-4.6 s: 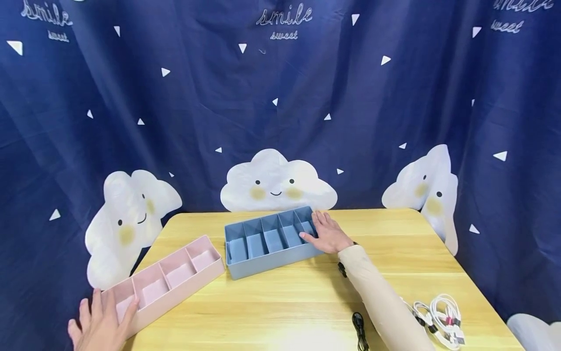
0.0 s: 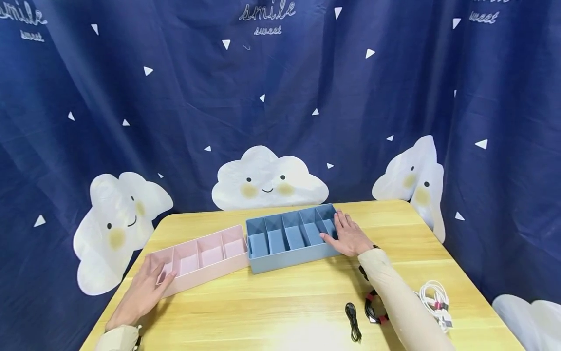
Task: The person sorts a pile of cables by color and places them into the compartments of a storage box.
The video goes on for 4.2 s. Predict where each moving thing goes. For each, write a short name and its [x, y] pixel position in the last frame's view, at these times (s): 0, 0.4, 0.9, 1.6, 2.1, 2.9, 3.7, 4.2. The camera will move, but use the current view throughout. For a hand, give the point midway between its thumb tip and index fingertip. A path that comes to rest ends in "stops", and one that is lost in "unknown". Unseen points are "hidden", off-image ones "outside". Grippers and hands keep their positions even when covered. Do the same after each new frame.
pink four-compartment storage box: [199, 261] [206, 257] [214, 253] [223, 252] [226, 254] stops
blue five-compartment storage box: hidden [302, 238] [309, 240] [318, 242] [321, 244] [324, 248] stops
left hand: [168, 271] [175, 265] [184, 259] [193, 255] [196, 255] [198, 256] [195, 254] [183, 254]

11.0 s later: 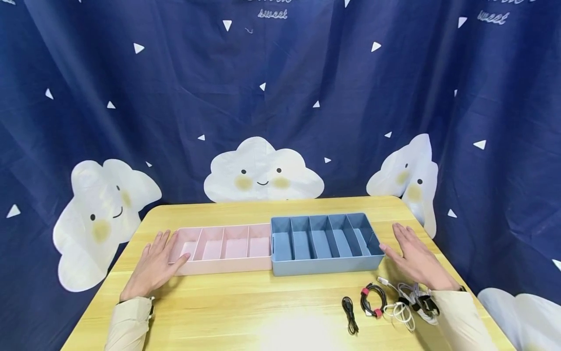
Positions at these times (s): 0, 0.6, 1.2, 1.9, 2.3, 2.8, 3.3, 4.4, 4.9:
coiled white cable with black strap: [423, 295] [423, 295] [423, 295] [423, 295] [423, 295] [423, 295] [426, 289] [430, 282] [430, 281]
right hand: [388, 236] [401, 242] [410, 252] [420, 265] [424, 272] [424, 278] stops

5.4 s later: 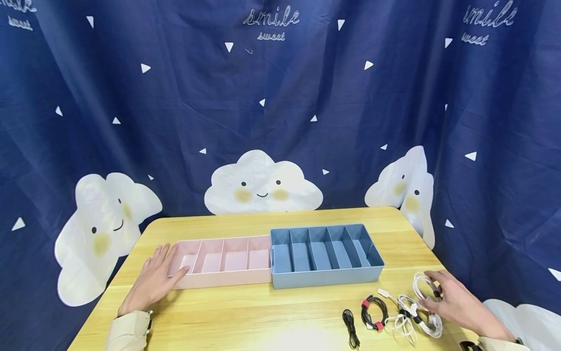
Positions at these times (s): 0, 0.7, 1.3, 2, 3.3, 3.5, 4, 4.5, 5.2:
coiled white cable with black strap: [426, 288] [421, 283] [411, 276] [394, 268] [374, 258] [371, 257] [362, 254] [355, 252] [348, 250]
right hand: [421, 289] [416, 285] [405, 278] [389, 271] [368, 260] [365, 259] [358, 256] [351, 254] [344, 252]

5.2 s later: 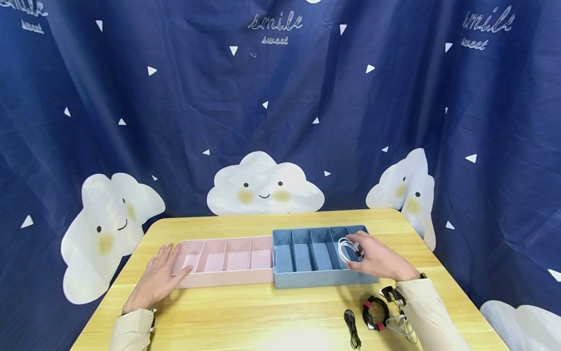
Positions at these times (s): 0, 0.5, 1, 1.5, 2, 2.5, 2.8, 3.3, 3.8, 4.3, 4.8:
coiled white cable with black strap: [350, 251] [342, 247] [336, 244] [329, 241] [323, 240] [316, 239] [313, 239] [307, 238] [300, 238] [292, 238] [286, 239]
right hand: [345, 252] [338, 248] [331, 245] [325, 243] [318, 241] [311, 241] [307, 241] [302, 239] [295, 240] [286, 240] [280, 241]

